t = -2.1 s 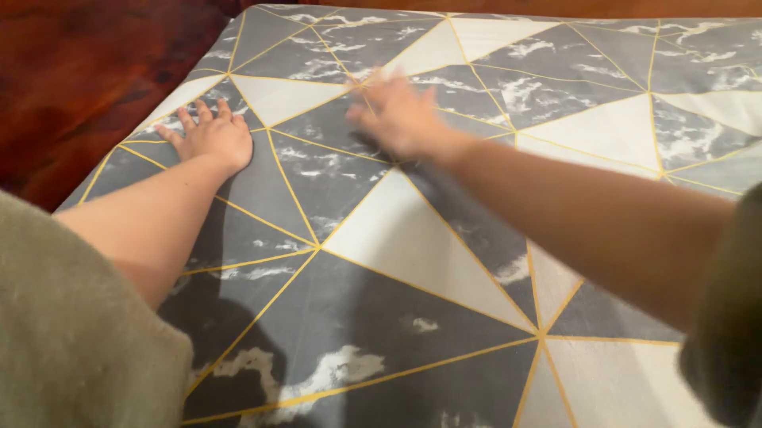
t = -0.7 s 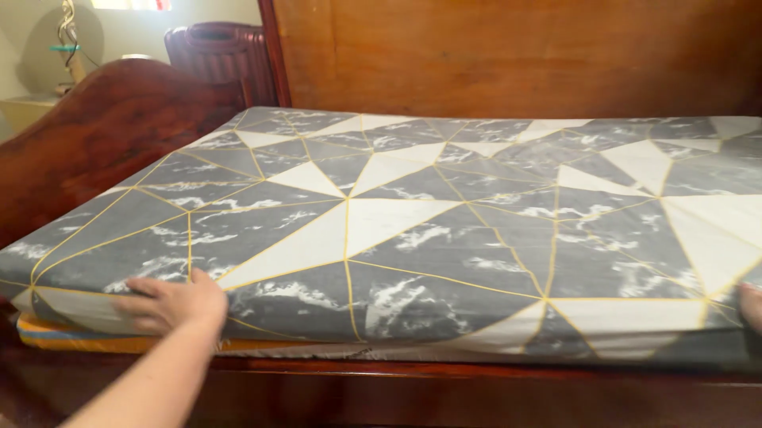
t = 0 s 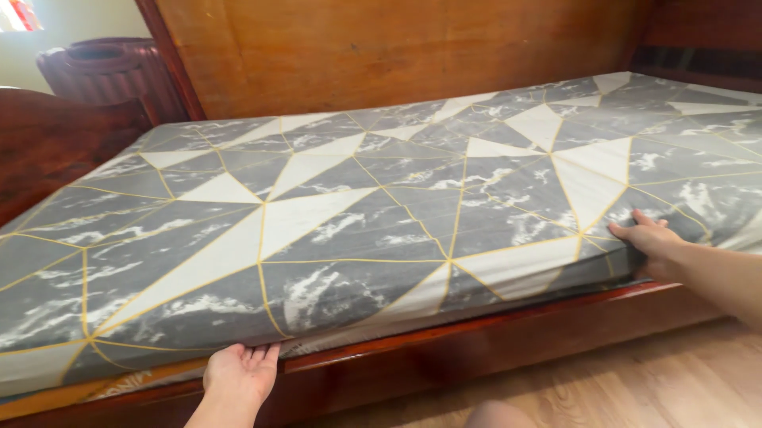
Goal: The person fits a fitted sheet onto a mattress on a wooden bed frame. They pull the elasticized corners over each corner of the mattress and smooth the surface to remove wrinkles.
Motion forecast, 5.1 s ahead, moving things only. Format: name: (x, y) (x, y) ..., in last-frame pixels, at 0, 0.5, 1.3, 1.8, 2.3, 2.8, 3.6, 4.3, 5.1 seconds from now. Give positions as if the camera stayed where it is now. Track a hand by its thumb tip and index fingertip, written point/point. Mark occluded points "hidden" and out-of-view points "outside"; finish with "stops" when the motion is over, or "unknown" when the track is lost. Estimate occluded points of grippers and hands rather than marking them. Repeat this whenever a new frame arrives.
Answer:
grey and white geometric fitted sheet: (399, 208) (424, 209) (414, 204) (417, 211) (419, 204) (413, 207) (418, 207) (410, 204) (418, 208)
left hand: (232, 346)/(250, 334) (296, 332)/(301, 317) (306, 311)/(311, 295) (288, 310)/(301, 283) (139, 325)/(162, 317) (390, 269)/(369, 239) (278, 252)/(252, 241) (319, 209)/(303, 199) (399, 184)/(384, 177)
right hand: (613, 227)/(643, 215) (587, 305)/(568, 297) (529, 201)/(507, 205) (596, 280)/(567, 265) (630, 224)/(655, 240) (480, 255)/(478, 226) (661, 221)/(689, 214) (467, 196)/(472, 180) (418, 189)/(416, 177)

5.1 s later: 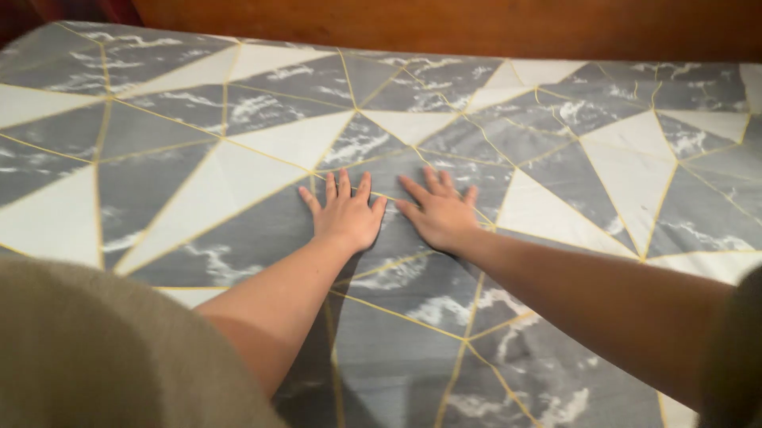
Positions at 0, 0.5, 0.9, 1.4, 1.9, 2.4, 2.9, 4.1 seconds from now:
grey and white geometric fitted sheet: (399, 238) (406, 243) (410, 258) (449, 283) (525, 302) (613, 334) (613, 323) (566, 301)
left hand: (377, 200)/(359, 175) (235, 219)/(212, 192) (291, 209)/(260, 184) (479, 356)/(437, 292) (339, 393)/(280, 331) outside/(606, 404) outside outside/(573, 363)
right hand: (406, 208)/(412, 182) (621, 203)/(631, 180) (694, 229)/(710, 215) (661, 343)/(642, 295) outside outside outside outside

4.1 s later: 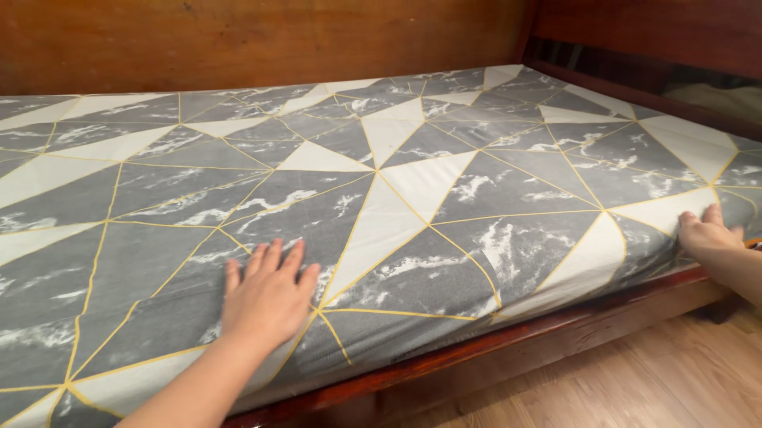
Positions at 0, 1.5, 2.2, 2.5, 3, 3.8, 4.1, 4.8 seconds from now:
grey and white geometric fitted sheet: (286, 202) (301, 189) (264, 194) (265, 184) (299, 167) stops
left hand: (312, 270)/(296, 240) (421, 335)/(433, 266) (188, 376)/(192, 281) (127, 382)/(121, 297) (208, 389)/(212, 273) (275, 320)/(266, 234) (379, 303)/(340, 190) outside
right hand: (684, 214)/(714, 211) (618, 220)/(613, 248) (520, 230)/(525, 259) (534, 230)/(536, 253) (599, 242)/(597, 268) outside outside unknown

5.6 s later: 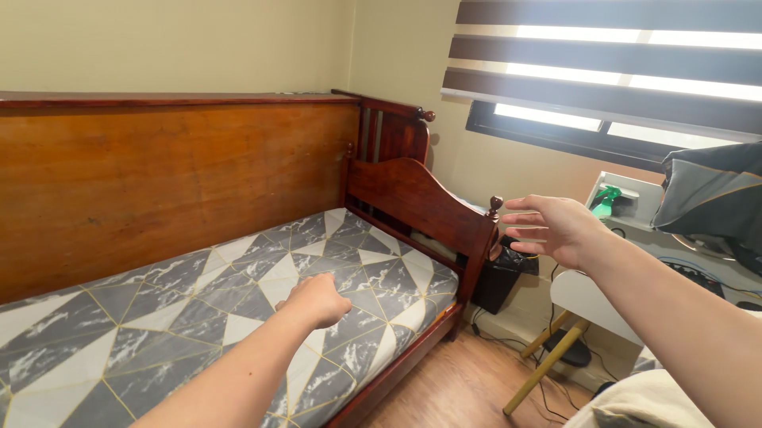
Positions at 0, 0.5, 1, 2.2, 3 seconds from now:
left hand: (344, 307)/(330, 286) (322, 320)/(305, 307) (321, 282)/(311, 268) (179, 248)/(151, 247) (146, 263)/(113, 268)
right hand: (523, 202)/(507, 208) (518, 189)/(509, 195) outside/(757, 102) (351, 85)/(347, 91) (246, 93)/(242, 101)

